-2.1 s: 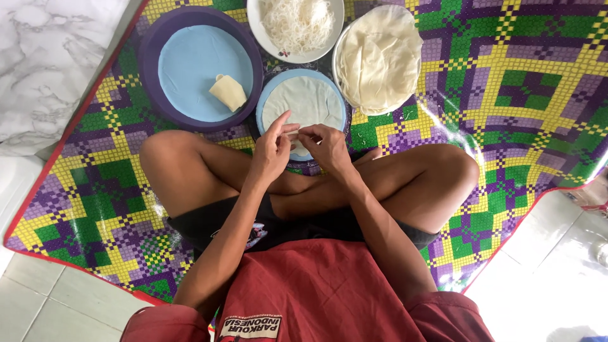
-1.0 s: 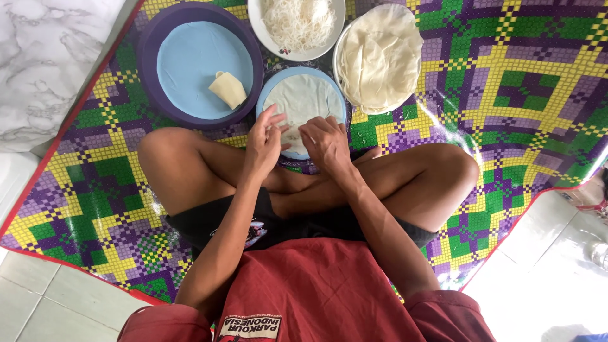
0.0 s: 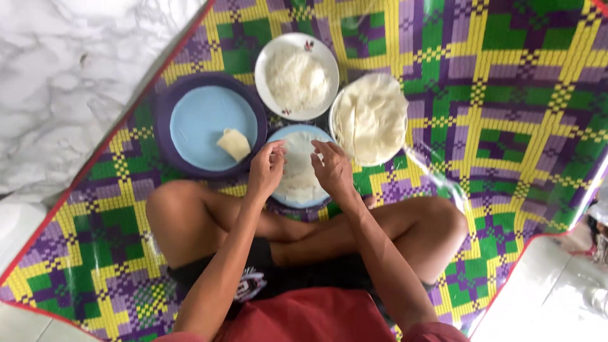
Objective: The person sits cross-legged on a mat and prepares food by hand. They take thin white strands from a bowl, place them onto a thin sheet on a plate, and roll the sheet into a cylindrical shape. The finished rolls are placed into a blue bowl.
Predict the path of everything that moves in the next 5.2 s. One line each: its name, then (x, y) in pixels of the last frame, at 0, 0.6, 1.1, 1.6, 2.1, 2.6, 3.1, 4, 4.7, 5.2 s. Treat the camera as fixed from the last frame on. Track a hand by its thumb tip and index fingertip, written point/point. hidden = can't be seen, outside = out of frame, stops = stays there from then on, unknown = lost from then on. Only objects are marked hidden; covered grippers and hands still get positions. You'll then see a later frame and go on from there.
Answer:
pinch of white noodle strands: hidden hidden hidden (303, 105) (303, 94) (313, 98) (309, 173) hidden hidden hidden
left hand: (279, 153)/(285, 142) (269, 106)/(272, 97) (274, 102)/(278, 90) (269, 103)/(273, 93) (263, 105)/(269, 95) (318, 117)/(314, 87) (301, 176)/(302, 169) (282, 187)/(282, 179) (291, 187)/(291, 184) (291, 187)/(290, 182)
right hand: (314, 156)/(313, 144) (291, 108)/(294, 110) (308, 104)/(308, 106) (300, 105)/(305, 108) (305, 94)/(306, 95) (317, 97)/(314, 99) (317, 172)/(318, 171) (324, 184)/(327, 186) (312, 189)/(307, 180) (311, 187)/(303, 180)

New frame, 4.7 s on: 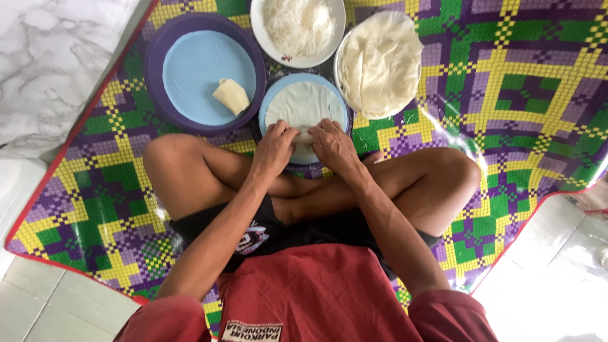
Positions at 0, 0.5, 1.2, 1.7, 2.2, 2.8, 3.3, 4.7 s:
thin round white wrapper sheet: (303, 114) (303, 114) (303, 114) (303, 114) (303, 114) (303, 114) (303, 114) (296, 129)
left hand: (292, 140)/(293, 136) (293, 141)/(291, 135) (294, 135)/(294, 134) (297, 140)/(294, 133) (294, 141)/(295, 134) (301, 136)/(296, 138) (287, 136)/(280, 138) (255, 117)/(260, 124)
right hand: (315, 142)/(310, 133) (314, 141)/(305, 134) (321, 131)/(313, 129) (334, 140)/(333, 125) (323, 140)/(316, 132) (315, 134)/(315, 129) (325, 130)/(324, 136) (312, 106)/(312, 111)

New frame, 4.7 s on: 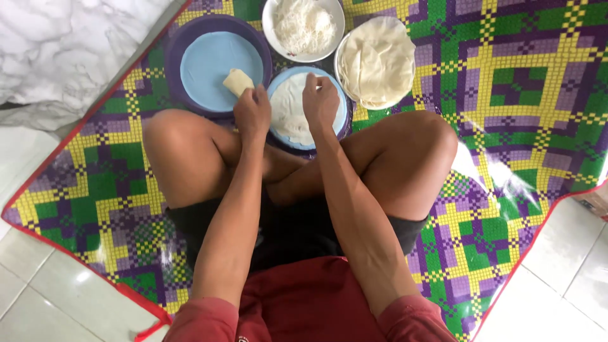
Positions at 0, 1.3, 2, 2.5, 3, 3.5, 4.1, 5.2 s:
clump of white noodle filling: (294, 124) (294, 124) (294, 124) (303, 120) (306, 134) stops
pinch of white noodle strands: hidden hidden hidden hidden hidden (300, 11) (287, 21) (288, 14)
left hand: (257, 85)/(262, 98) (283, 106)/(275, 86) (279, 102)/(270, 81) (297, 122)/(293, 109) (281, 37)/(288, 29) (281, 28)/(286, 15) (290, 26)/(291, 22) (280, 19)/(287, 16)
right hand: (311, 77)/(311, 87) (332, 109)/(335, 99) (336, 104)/(340, 89) (321, 114)/(313, 110) (309, 45)/(309, 39) (304, 10)/(303, 12) (288, 17)/(286, 13) (292, 8)/(292, 11)

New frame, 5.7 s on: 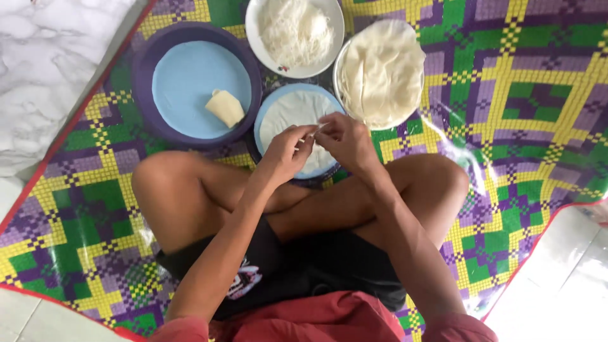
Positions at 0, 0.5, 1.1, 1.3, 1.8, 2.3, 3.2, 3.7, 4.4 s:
clump of white noodle filling: (312, 158) (301, 149) (302, 150) (301, 149) (298, 150) (295, 150) (302, 146) (297, 147) (303, 147)
left hand: (311, 137)/(319, 129) (286, 155)/(303, 138) (296, 151)/(303, 145) (297, 150)/(304, 141) (292, 152)/(297, 147) (281, 145)/(284, 135) (292, 153)/(286, 143) (292, 158)/(282, 134) (293, 154)/(287, 147)
right hand: (315, 135)/(322, 124) (315, 145)/(314, 144) (320, 145)/(314, 141) (318, 142)/(313, 141) (316, 143)/(302, 140) (311, 142)/(303, 134) (321, 143)/(313, 134) (308, 154)/(304, 133) (320, 142)/(317, 138)

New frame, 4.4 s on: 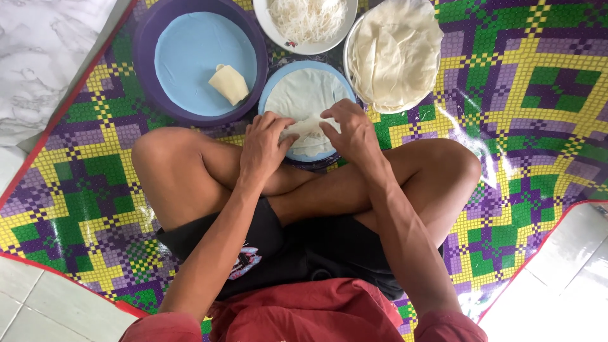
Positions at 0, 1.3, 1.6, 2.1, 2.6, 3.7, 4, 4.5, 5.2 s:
clump of white noodle filling: (308, 128) (307, 128) (305, 128) (286, 129) (306, 131) (311, 128) (312, 127) (302, 130) (306, 131)
left hand: (297, 133)/(291, 126) (290, 134)/(290, 122) (288, 127)/(287, 110) (276, 117)/(273, 101) (287, 120)/(286, 109) (303, 136)/(302, 124) (300, 133)/(296, 120) (300, 120)/(297, 122) (299, 119)/(299, 121)
right hand: (326, 122)/(322, 117) (327, 125)/(324, 120) (322, 116)/(320, 112) (290, 122)/(295, 128) (324, 119)/(323, 123) (328, 128)/(320, 123) (339, 122)/(327, 113) (313, 125)/(309, 126) (314, 122)/(314, 126)

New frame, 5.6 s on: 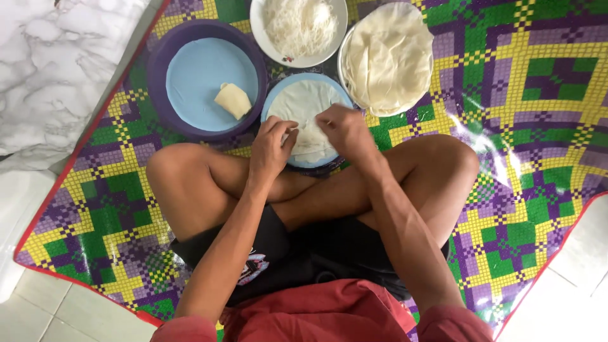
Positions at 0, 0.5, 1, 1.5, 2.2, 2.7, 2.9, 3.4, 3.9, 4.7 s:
left hand: (296, 128)/(296, 126) (303, 134)/(301, 133) (300, 143)/(299, 135) (301, 132)/(297, 136) (300, 142)/(298, 136) (299, 136)/(295, 137) (299, 138)/(294, 131) (295, 131)/(295, 132) (291, 145)/(286, 131) (292, 138)/(289, 128)
right hand: (318, 123)/(316, 122) (321, 126)/(319, 128) (318, 141)/(315, 132) (314, 129)/(316, 132) (320, 138)/(314, 130) (314, 133)/(314, 130) (313, 142)/(312, 131) (326, 132)/(314, 122) (316, 140)/(309, 130) (322, 123)/(312, 120)

